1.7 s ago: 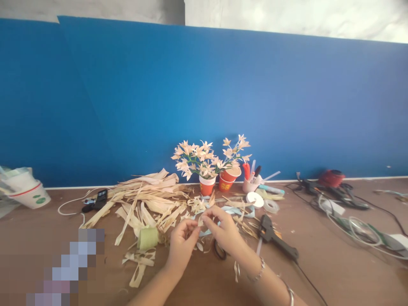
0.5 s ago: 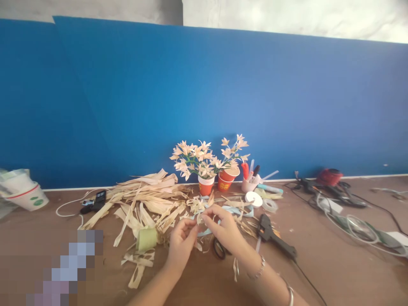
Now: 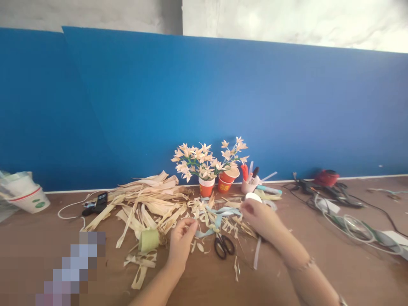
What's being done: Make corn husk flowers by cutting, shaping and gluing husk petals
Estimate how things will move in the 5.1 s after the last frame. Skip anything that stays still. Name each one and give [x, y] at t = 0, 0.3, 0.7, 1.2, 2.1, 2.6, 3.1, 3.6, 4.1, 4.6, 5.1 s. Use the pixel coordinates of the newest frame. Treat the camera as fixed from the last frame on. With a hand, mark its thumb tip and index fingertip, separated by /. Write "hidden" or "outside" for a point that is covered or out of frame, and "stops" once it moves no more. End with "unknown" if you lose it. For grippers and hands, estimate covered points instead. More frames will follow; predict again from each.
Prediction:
black hot glue gun: [268, 232] [268, 232] [266, 212] [205, 232] [206, 233] [205, 234] [205, 233] [205, 233] [207, 235] [233, 229] [263, 229]
small corn husk flower: [198, 220] [196, 218] [194, 216] [190, 217] stops
left hand: [197, 222]/[196, 225] [196, 220]/[195, 222] [194, 219]/[195, 222] [190, 217]/[192, 223] [191, 218]/[193, 223] [191, 219]/[193, 223] [191, 218]/[193, 223] [191, 218]/[193, 222] [190, 219]/[192, 222] [191, 218]/[193, 221] [189, 216]/[190, 221]
right hand: [244, 212]/[241, 214] [283, 244]/[277, 237] [259, 218]/[259, 217] [208, 237]/[205, 235] [207, 240]/[206, 238] [206, 238]/[207, 238] [206, 238]/[207, 238] [207, 239]/[207, 237] [210, 242]/[214, 244] [238, 239]/[234, 233] [265, 236]/[263, 234]

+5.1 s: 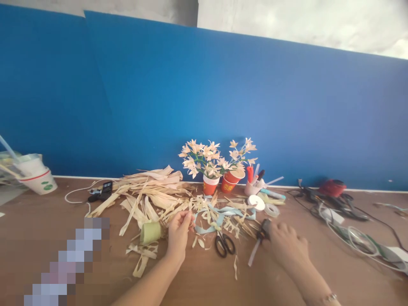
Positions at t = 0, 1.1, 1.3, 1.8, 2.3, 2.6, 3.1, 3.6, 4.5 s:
small corn husk flower: [193, 213] [196, 215] [196, 215] [196, 215] [197, 215] [197, 215] [198, 216] [196, 215] [203, 219]
left hand: [192, 212]/[192, 216] [195, 215]/[196, 219] [196, 215]/[195, 220] [196, 216]/[196, 221] [197, 217]/[197, 221] [198, 218]/[197, 222] [199, 219]/[199, 224] [196, 217]/[197, 220] [205, 224]/[205, 223]
right hand: [266, 238]/[263, 235] [204, 214]/[199, 216] [203, 215]/[199, 217] [203, 215]/[200, 218] [203, 214]/[200, 218] [203, 214]/[200, 218] [203, 214]/[200, 218] [200, 215]/[201, 209] [205, 216]/[206, 222]

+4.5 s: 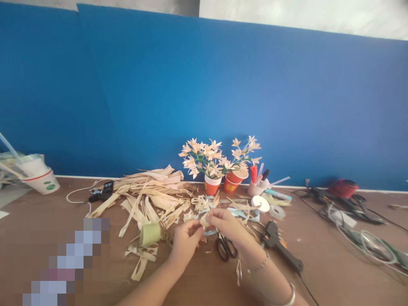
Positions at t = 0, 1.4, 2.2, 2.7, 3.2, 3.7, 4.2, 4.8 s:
black hot glue gun: [275, 239] [275, 239] [275, 239] [275, 239] [275, 239] [275, 239] [279, 223] [215, 234]
small corn husk flower: [204, 221] [197, 222] [195, 222] [198, 220] [202, 218] [200, 217] stops
left hand: [206, 226]/[206, 226] [199, 226]/[201, 229] [200, 229]/[202, 234] [201, 224]/[200, 233] [205, 223]/[201, 224] [200, 219]/[199, 223] stops
right hand: [206, 218]/[208, 224] [205, 226]/[205, 228] [200, 222]/[201, 231] [205, 218]/[204, 224] [209, 216]/[209, 222] [253, 217]/[251, 222] [274, 230]/[273, 224] [214, 235]/[213, 238]

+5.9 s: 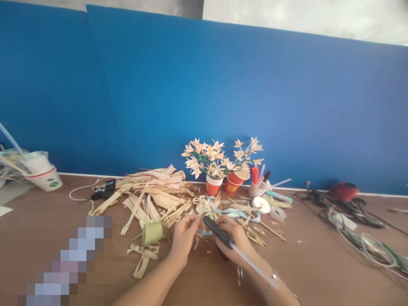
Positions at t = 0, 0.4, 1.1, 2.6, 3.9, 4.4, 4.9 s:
black hot glue gun: [219, 232] [219, 233] [226, 231] [277, 237] stops
small corn husk flower: [201, 215] [201, 215] [207, 218] [180, 206] [188, 210] stops
left hand: [201, 218]/[201, 223] [202, 218]/[201, 223] [207, 223]/[205, 229] [180, 206]/[181, 213] [188, 212]/[186, 215] [191, 212]/[188, 216] [192, 213]/[188, 216]
right hand: [218, 237]/[217, 240] [217, 236]/[217, 241] [225, 240]/[228, 241] [191, 230]/[190, 232] [194, 218]/[189, 215] [194, 219]/[188, 220] [199, 217]/[195, 217]

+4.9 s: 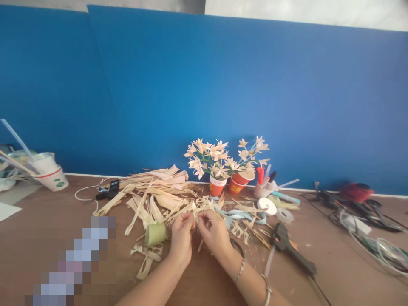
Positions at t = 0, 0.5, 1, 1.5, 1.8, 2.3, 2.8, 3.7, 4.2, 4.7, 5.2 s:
small corn husk flower: [194, 211] [196, 213] [197, 212] [198, 213] [198, 213] [200, 211] [199, 216] stops
left hand: [195, 214]/[192, 218] [196, 215]/[192, 220] [198, 217]/[196, 220] [200, 219]/[196, 221] [200, 219]/[196, 221] [199, 218]/[196, 220] [201, 221]/[198, 212] [203, 221]/[200, 224] [200, 221]/[198, 223] [201, 226]/[202, 225] [201, 220]/[199, 224]
right hand: [203, 218]/[198, 218] [203, 216]/[199, 219] [204, 215]/[201, 216] [204, 215]/[202, 217] [205, 214]/[202, 216] [208, 209]/[206, 208] [207, 212]/[207, 217] [204, 216]/[208, 224] [208, 216]/[207, 214] [203, 224]/[200, 225] [209, 214]/[208, 217]

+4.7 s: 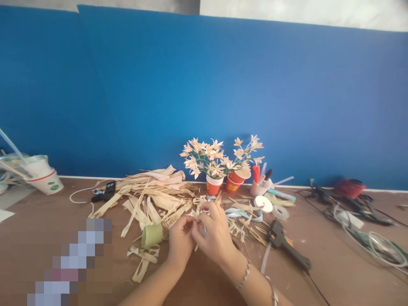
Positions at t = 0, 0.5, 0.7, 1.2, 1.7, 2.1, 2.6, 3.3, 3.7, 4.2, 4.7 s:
black-handled scissors: [225, 248] [225, 248] [225, 248] [225, 248] [226, 242] [233, 237] [227, 237] [218, 237] [217, 246] [218, 261] [218, 261]
small corn husk flower: [195, 218] [195, 216] [196, 216] [194, 215] [193, 214] [191, 211] [195, 213] [199, 217] [200, 219] [205, 224] [211, 206]
left hand: [198, 225]/[199, 225] [197, 220]/[196, 223] [198, 220]/[196, 224] [196, 219]/[195, 223] [197, 218]/[192, 226] [196, 215]/[195, 216] [200, 218]/[198, 220] [203, 222]/[201, 226] [198, 224]/[197, 227] [198, 230]/[201, 230] [201, 225]/[200, 214]
right hand: [199, 223]/[196, 225] [205, 213]/[204, 216] [204, 216]/[204, 220] [216, 212]/[215, 217] [235, 248]/[228, 235] [244, 244]/[234, 236] unknown

